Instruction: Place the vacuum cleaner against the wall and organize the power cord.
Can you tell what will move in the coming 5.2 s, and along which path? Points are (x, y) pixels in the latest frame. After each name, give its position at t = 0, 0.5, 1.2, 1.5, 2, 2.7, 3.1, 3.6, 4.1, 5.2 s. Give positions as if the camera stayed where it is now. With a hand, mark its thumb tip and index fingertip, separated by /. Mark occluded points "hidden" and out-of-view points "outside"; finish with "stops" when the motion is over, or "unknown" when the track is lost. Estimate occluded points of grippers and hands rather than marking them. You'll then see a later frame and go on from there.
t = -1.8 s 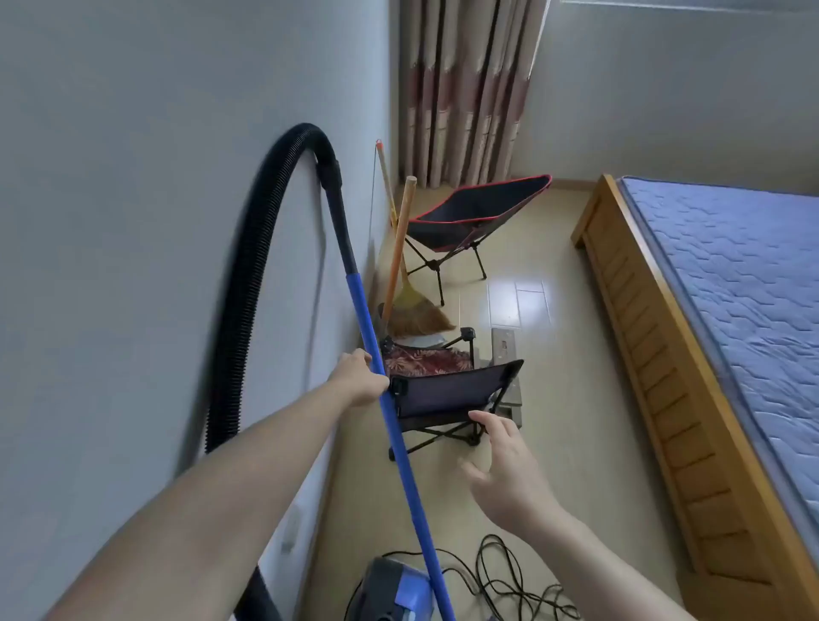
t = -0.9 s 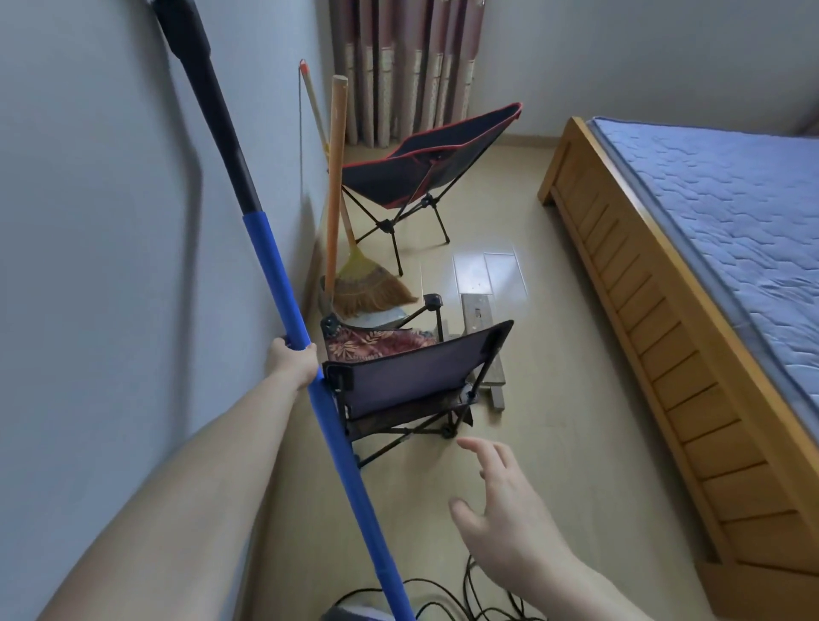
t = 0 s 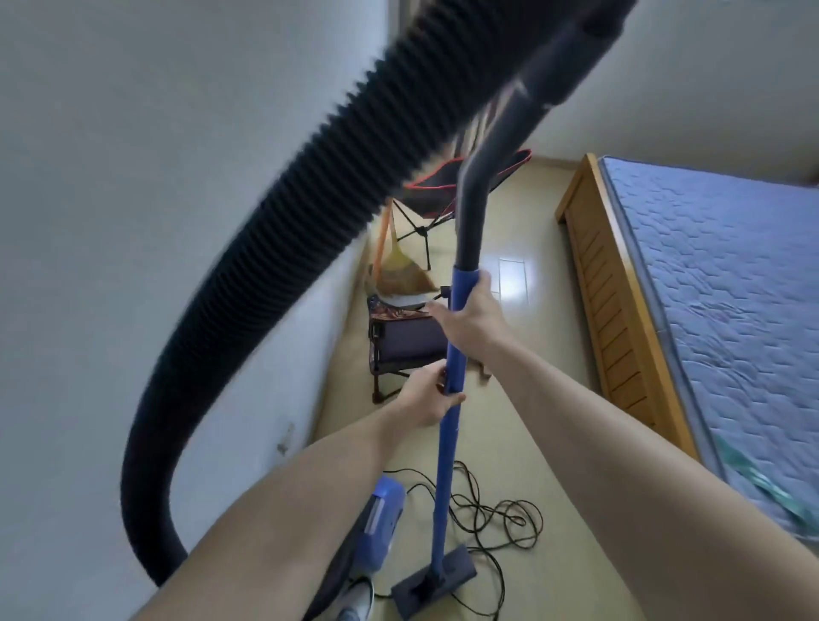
blue and black vacuum cleaner: (374, 525) (388, 513) (346, 569) (345, 592) outside outside outside outside outside outside
left hand: (461, 399)/(456, 382) outside outside outside unknown
right hand: (435, 299)/(463, 278) (552, 414)/(561, 403) outside outside unknown

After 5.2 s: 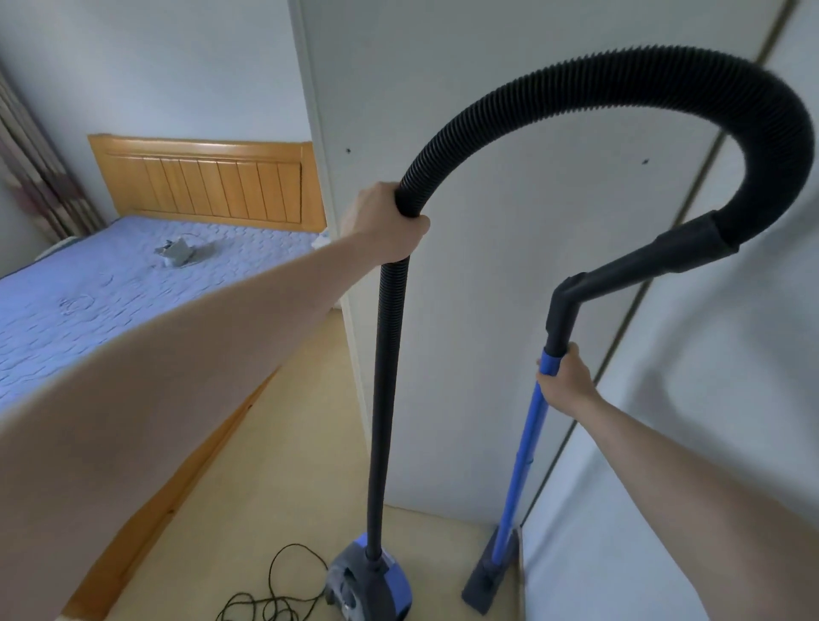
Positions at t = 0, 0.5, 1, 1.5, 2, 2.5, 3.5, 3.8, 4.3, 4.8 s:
blue and black vacuum cleaner: (369, 583) (406, 538) (397, 554) (385, 572) (372, 592) stops
black power cord: (273, 602) (284, 600) (284, 600) (284, 600) (284, 600) (284, 600) outside outside outside outside
left hand: (419, 223)/(409, 223) (444, 226)/(437, 223) (463, 286)/(449, 275) (429, 330)/(408, 301) (172, 614)/(169, 589) outside outside outside outside outside
right hand: (543, 375)/(551, 355) (552, 357)/(562, 344) (549, 349)/(562, 339) (522, 395)/(549, 370) (344, 554)/(337, 523) outside/(223, 606) outside/(269, 603) (316, 611)/(314, 614) outside outside

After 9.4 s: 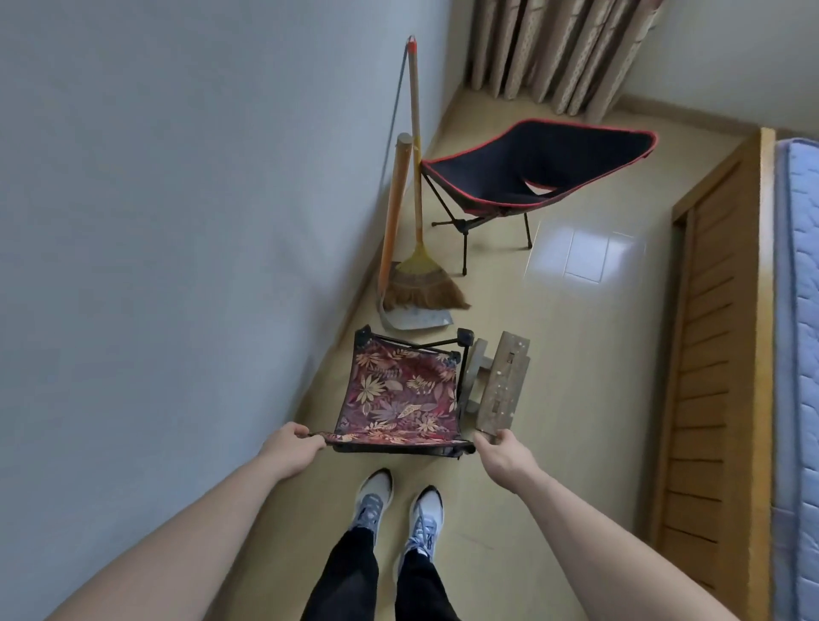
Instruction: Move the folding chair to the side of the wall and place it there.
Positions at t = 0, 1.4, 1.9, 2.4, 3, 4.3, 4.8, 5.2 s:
folding chair with floral seat: (402, 399) (392, 458) (404, 550) outside hidden hidden hidden hidden
left hand: (324, 443)/(308, 437) (286, 475)/(280, 493) (302, 495)/(282, 506) outside outside unknown
right hand: (477, 431)/(497, 433) (476, 542)/(477, 555) outside outside unknown

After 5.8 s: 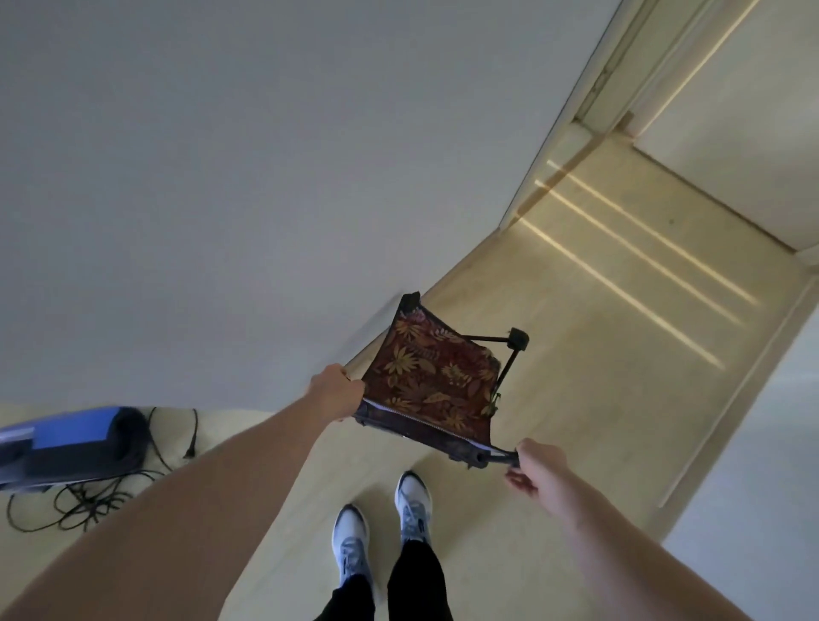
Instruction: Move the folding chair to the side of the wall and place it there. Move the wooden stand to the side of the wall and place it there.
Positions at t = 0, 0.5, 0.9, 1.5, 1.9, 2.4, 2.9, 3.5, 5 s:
folding chair with floral seat: (433, 382) (443, 364) (446, 372) (446, 372) hidden hidden hidden hidden hidden
left hand: (357, 383)/(349, 378) (382, 360)/(369, 335) (355, 420)/(350, 397) outside outside unknown
right hand: (524, 453)/(515, 460) (505, 443)/(502, 441) (477, 461)/(482, 432) (323, 526)/(308, 489) outside unknown

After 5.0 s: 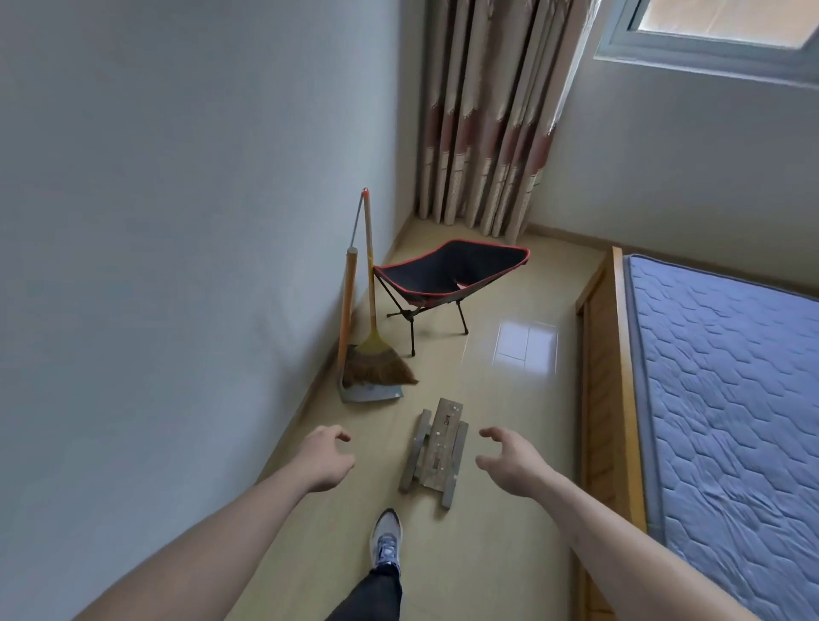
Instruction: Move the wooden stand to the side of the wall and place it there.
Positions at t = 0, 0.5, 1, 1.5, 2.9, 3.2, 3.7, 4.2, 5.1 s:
small wooden stand: (438, 448) (438, 448) (438, 448) (442, 455) (465, 391) (473, 380) (468, 379) (507, 452) outside
left hand: (349, 457)/(349, 439) (377, 382)/(374, 378) (397, 420)/(391, 418) (424, 475)/(408, 479) (425, 364)/(417, 362) (432, 330)/(426, 327) (430, 311)/(429, 307) (498, 354)/(507, 349) outside
right hand: (481, 458)/(483, 431) (488, 357)/(489, 346) (468, 371)/(462, 365) (451, 410)/(451, 398) (511, 350)/(523, 356) (527, 346)/(540, 357) (512, 357)/(525, 372) (528, 478)/(529, 501) outside

